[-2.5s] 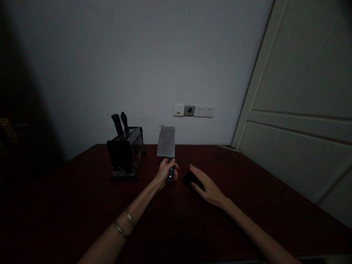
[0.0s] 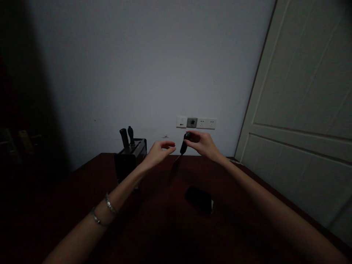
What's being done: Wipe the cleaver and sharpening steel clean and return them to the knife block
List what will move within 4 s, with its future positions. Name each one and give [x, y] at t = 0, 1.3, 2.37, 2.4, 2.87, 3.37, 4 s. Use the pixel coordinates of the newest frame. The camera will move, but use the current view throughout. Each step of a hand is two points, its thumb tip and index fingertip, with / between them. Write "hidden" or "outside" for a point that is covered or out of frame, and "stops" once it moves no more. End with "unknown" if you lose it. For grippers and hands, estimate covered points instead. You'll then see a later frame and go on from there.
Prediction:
steel cleaver with black handle: [179, 158] [159, 134] [130, 120] [130, 120] [130, 121] stops
left hand: [174, 150]/[176, 145] [126, 179]/[132, 184] [127, 219]/[137, 204] stops
right hand: [185, 141]/[183, 137] [157, 112]/[161, 108] [125, 93]/[129, 92] [125, 93]/[129, 92] [125, 96]/[128, 94] [126, 97]/[129, 96] [125, 99]/[128, 99]

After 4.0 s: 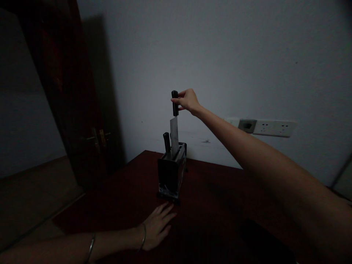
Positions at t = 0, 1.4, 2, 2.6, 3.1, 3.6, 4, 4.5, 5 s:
steel cleaver with black handle: [174, 127] hidden [177, 142] stops

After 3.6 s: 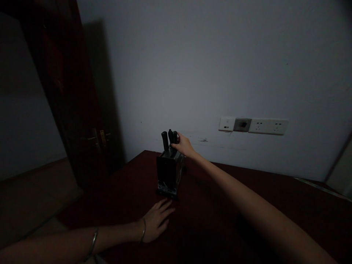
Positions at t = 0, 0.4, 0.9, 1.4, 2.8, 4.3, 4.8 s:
sharpening steel with black handle: [171, 137] [171, 137] [171, 137] [171, 137] [171, 135] [171, 107] [183, 93]
left hand: [166, 223]/[176, 210] [163, 219]/[174, 209] [156, 138]/[159, 143] [166, 131]/[173, 129] [169, 128]/[173, 129] [168, 83]/[171, 84] [179, 67]/[182, 64]
right hand: [172, 145]/[174, 134] [185, 154]/[190, 141] [203, 208]/[199, 193] [203, 210]/[197, 201] [204, 209]/[199, 201] [203, 209]/[198, 201] [208, 199]/[203, 194]

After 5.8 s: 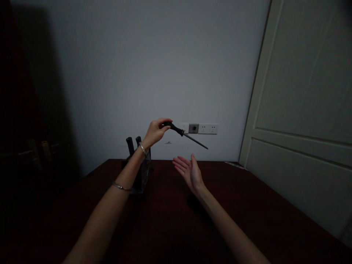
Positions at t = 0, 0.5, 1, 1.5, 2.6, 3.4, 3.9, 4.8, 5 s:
sharpening steel with black handle: [186, 135] [191, 159] [196, 169] [201, 174] [199, 184] [192, 190] [192, 186] [190, 182] [191, 182]
black and white cloth: hidden hidden hidden hidden hidden [177, 167] [192, 182] [193, 183] [195, 182]
left hand: [170, 127]/[173, 122] [175, 163]/[178, 158] [183, 182]/[186, 175] [195, 202]/[198, 191] [196, 212]/[201, 216] [174, 171]/[176, 166] [188, 188]/[196, 185] [193, 192]/[197, 190] [192, 190]/[197, 188]
right hand: [191, 155]/[179, 158] [195, 161]/[184, 161] [194, 165]/[186, 166] [197, 168]/[196, 176] [199, 185]/[196, 195] [193, 188]/[191, 200] stops

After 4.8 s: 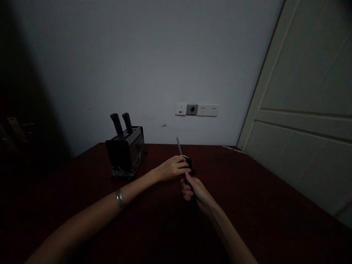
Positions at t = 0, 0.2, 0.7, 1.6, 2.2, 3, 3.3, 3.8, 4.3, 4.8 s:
black and white cloth: [188, 164] [190, 163] [187, 161] [190, 164] [191, 161] [182, 143] [178, 139] [177, 136] [169, 128] [179, 153]
left hand: [186, 174]/[192, 172] [186, 172]/[191, 169] [186, 161]/[185, 163] [191, 174]/[192, 166] [193, 165]/[192, 161] [183, 143]/[181, 143] [180, 138]/[178, 137] [179, 134]/[176, 133] [170, 127]/[169, 126] [177, 151]/[179, 151]

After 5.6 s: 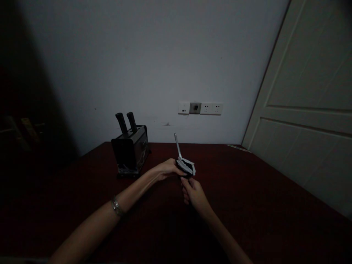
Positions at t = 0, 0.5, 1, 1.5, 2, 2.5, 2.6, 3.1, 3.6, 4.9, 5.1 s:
black and white cloth: [186, 167] [186, 160] [177, 141] [168, 138] [167, 154] [167, 156] [167, 155] [181, 161] [186, 162] stops
left hand: [187, 177]/[190, 170] [189, 165]/[188, 161] [179, 143]/[178, 141] [171, 140]/[171, 136] [168, 154]/[168, 152] [167, 155]/[167, 152] [167, 155]/[167, 152] [181, 163]/[182, 158] [186, 168]/[187, 165] [192, 170]/[192, 163] [192, 170]/[192, 163]
right hand: [180, 176]/[182, 183] [183, 173]/[185, 183] [182, 174]/[183, 185] [183, 171]/[184, 183] [184, 171]/[183, 180] [190, 170]/[188, 179] [190, 171]/[189, 178] [190, 170]/[190, 177] [188, 171]/[188, 176] stops

